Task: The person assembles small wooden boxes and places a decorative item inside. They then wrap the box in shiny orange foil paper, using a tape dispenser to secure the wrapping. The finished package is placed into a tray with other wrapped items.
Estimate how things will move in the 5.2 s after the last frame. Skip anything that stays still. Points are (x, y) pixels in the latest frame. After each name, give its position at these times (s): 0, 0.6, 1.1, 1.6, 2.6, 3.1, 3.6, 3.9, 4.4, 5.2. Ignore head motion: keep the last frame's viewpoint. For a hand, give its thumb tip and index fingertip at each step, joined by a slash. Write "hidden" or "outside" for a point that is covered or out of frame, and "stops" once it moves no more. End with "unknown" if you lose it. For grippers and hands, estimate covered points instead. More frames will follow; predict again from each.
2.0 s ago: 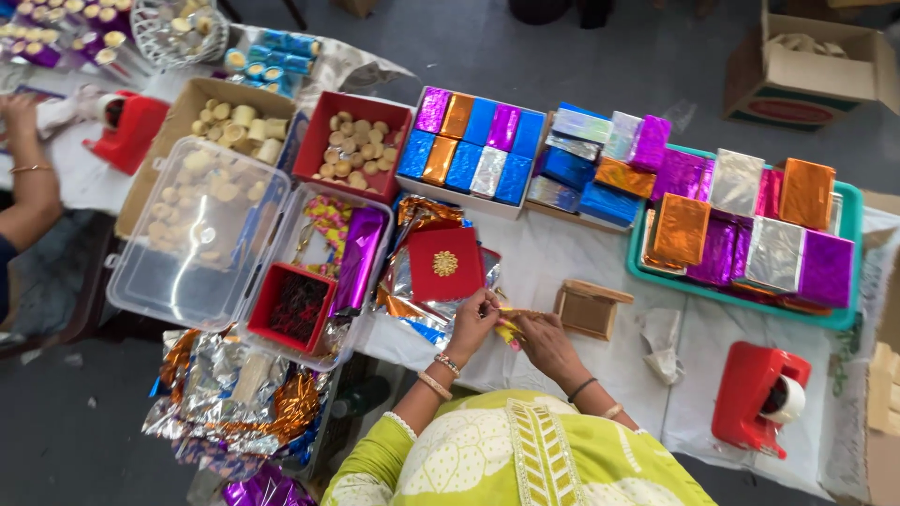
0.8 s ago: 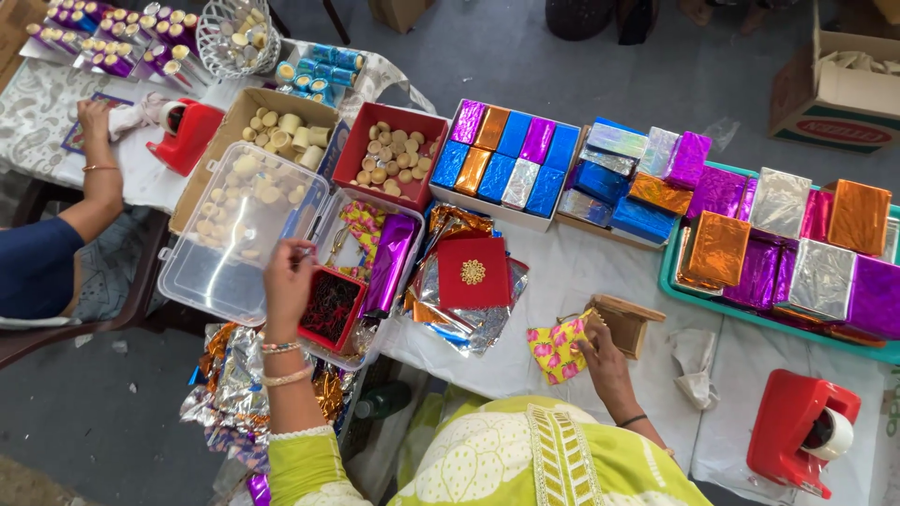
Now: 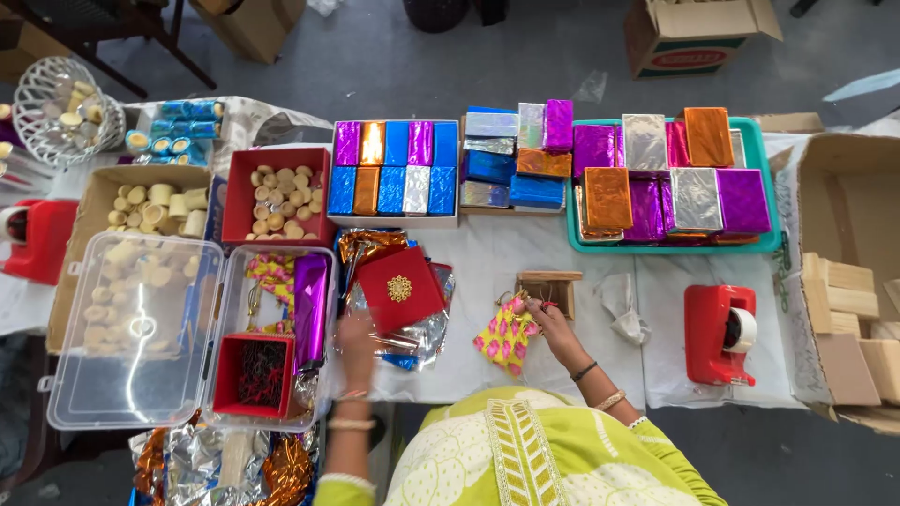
yellow and pink floral drawstring pouch: (506, 337) (512, 340) (513, 343) (511, 341) (528, 331) (547, 326) (548, 326) (551, 325) (544, 317) (542, 311)
red and black thread ornament: (544, 305) (551, 311) (554, 312) (554, 309) (568, 336) (609, 307) (554, 307) hidden hidden hidden
left hand: (372, 330)/(376, 316) (282, 383)/(267, 381) (240, 371)/(230, 380) (401, 295)/(399, 290) (523, 306)/(531, 295) (541, 321)/(548, 287) (544, 323)/(553, 290) (548, 325)/(556, 290) (529, 313)/(530, 273) (500, 297)/(500, 296)
right hand: (531, 303)/(517, 313) (535, 313)/(522, 317) (536, 316)/(524, 320) (544, 307)/(522, 317) (562, 350)/(568, 341) (612, 315)/(600, 303) (556, 313)/(552, 306) (565, 315)/(562, 307) (561, 327)/(559, 316) (598, 303)/(596, 296)

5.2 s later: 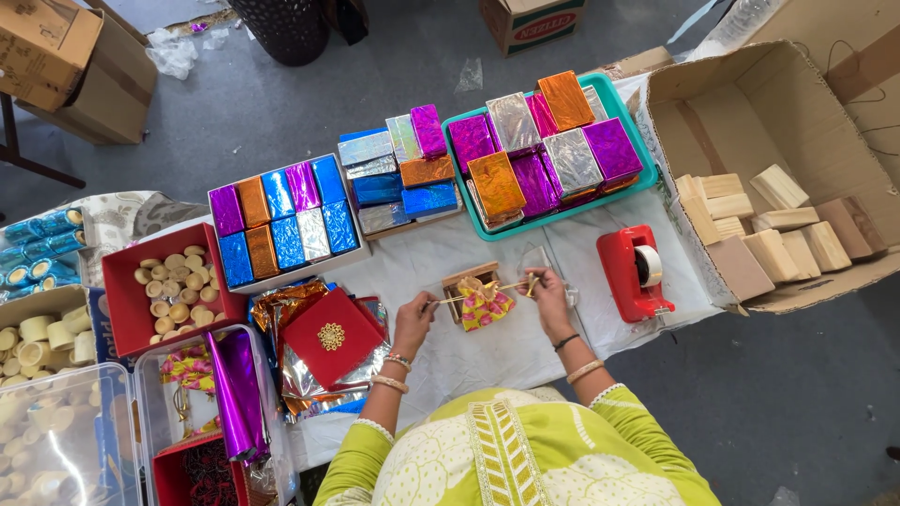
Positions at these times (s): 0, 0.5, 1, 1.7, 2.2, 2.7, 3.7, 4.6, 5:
yellow and pink floral drawstring pouch: (481, 302) (484, 303) (479, 280) (471, 295) stops
left hand: (437, 303)/(437, 302) (466, 325)/(464, 324) (457, 289)/(457, 292) (478, 319)/(481, 308) (474, 335)/(478, 310) (462, 320)/(461, 312) (464, 315)/(468, 302) stops
right hand: (530, 276)/(526, 270) (501, 318)/(500, 288) (492, 284)/(488, 279) (482, 300)/(482, 284) (479, 295)/(480, 290) (478, 311)/(479, 312) (482, 312)/(473, 306) (491, 300)/(482, 286) (478, 315)/(476, 303)

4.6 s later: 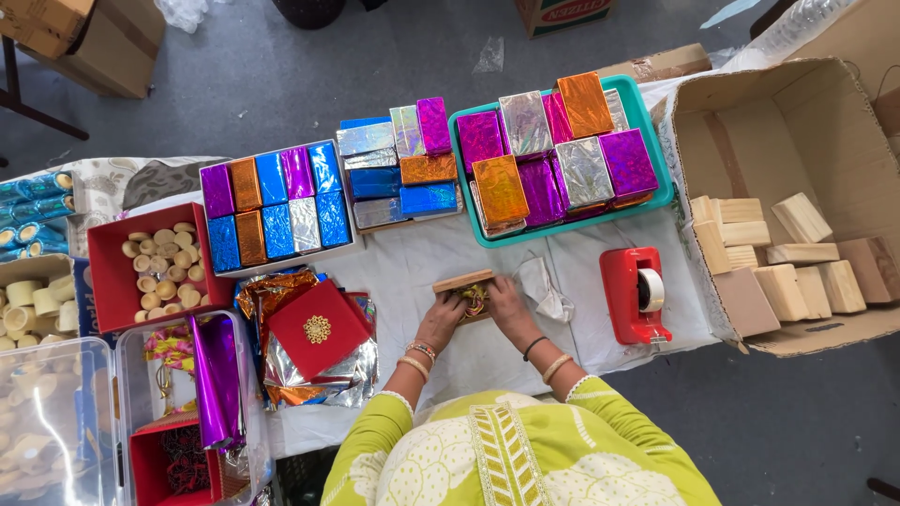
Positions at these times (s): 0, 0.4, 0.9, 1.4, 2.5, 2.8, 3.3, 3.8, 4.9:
left hand: (459, 313)/(466, 303) (458, 311)/(464, 304) (458, 310)/(465, 302) (454, 308)/(459, 299) (463, 314)/(468, 296) (462, 318)/(464, 295) (468, 317)/(469, 292) (471, 315)/(472, 290) (444, 337)/(455, 319)
right hand: (489, 300)/(482, 284) (474, 313)/(474, 301) (489, 308)/(483, 293) (487, 312)/(477, 296) (474, 329)/(471, 301) (478, 325)/(471, 299) (557, 284)/(571, 267) (707, 280)/(720, 284) (485, 297)/(472, 279)

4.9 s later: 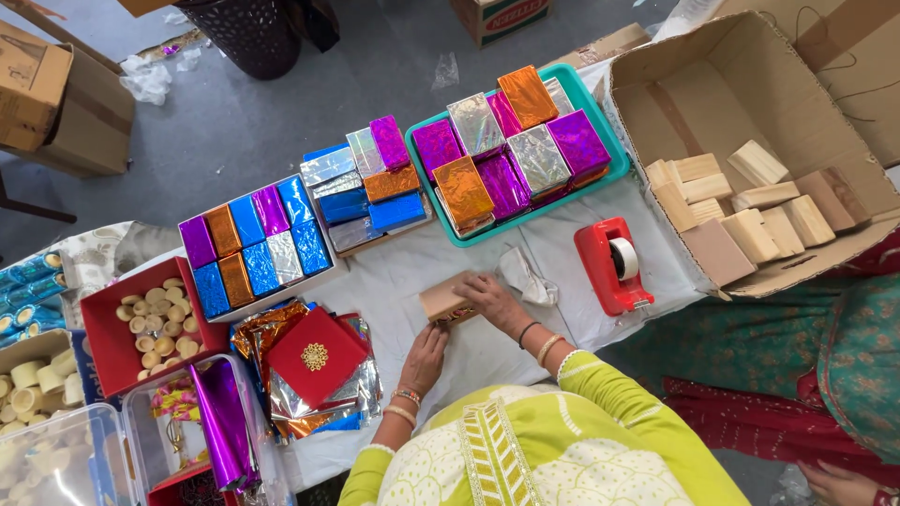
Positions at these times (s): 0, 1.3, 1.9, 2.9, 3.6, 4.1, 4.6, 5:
left hand: (439, 348)/(446, 329) (449, 351)/(430, 315) (371, 422)/(370, 409) (255, 331)/(250, 333) (236, 349)/(232, 347) (274, 355)/(261, 346) (283, 331)/(280, 320) (290, 354)/(279, 339)
right hand: (472, 303)/(455, 287) (488, 333)/(481, 297) (502, 339)/(495, 309) (507, 337)/(501, 310) (508, 333)/(504, 309) (507, 333)/(502, 310) (512, 330)/(507, 310) (515, 329)/(510, 310)

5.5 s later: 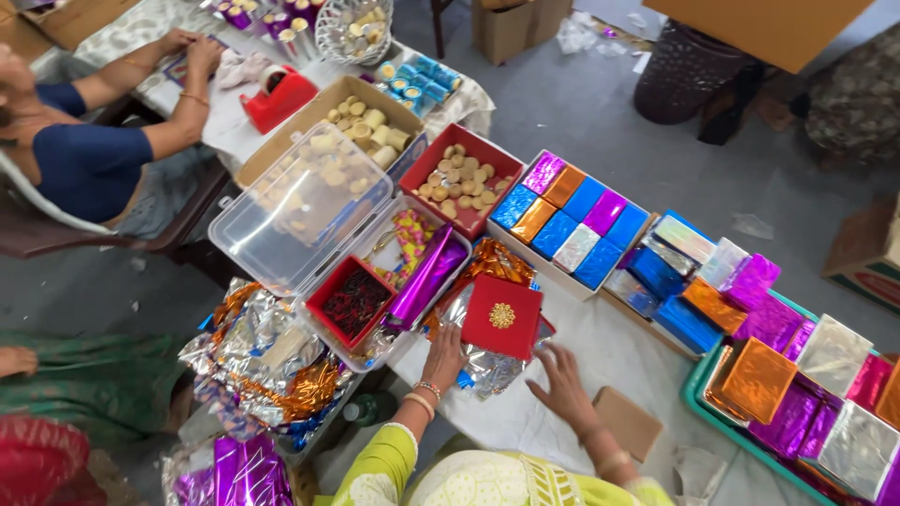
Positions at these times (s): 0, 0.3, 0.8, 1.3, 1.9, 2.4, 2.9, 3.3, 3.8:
orange foil sheet with silver back: hidden hidden (448, 310) (447, 312) (442, 320) (437, 328) (468, 347) (528, 379) (561, 398)
left hand: (467, 357)/(458, 325) (463, 355)/(454, 331) (445, 344)/(442, 329) (474, 356)/(465, 348) (458, 363)/(456, 361) (421, 356)/(423, 350) (443, 357)/(445, 351) (491, 342)/(494, 332) (525, 350)/(523, 344)
right hand: (528, 383)/(535, 349) (495, 353)/(486, 305) (498, 348)/(490, 306) (495, 350)/(495, 311) (497, 349)/(498, 313) (493, 335)/(497, 320) (509, 361)/(512, 357) (587, 375)/(585, 373) (632, 416)/(628, 411)

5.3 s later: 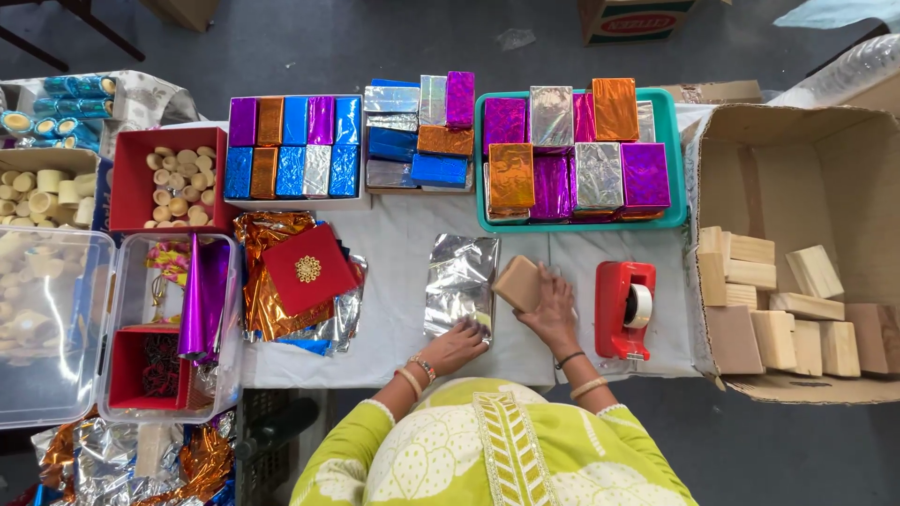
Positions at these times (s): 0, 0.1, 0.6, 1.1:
left hand: (474, 350)/(482, 342) (466, 350)/(469, 346) (443, 318)/(452, 308) (442, 253)/(443, 247)
right hand: (516, 314)/(542, 262) (510, 310)/(535, 256) (504, 304)/(521, 263) (479, 297)/(472, 287)

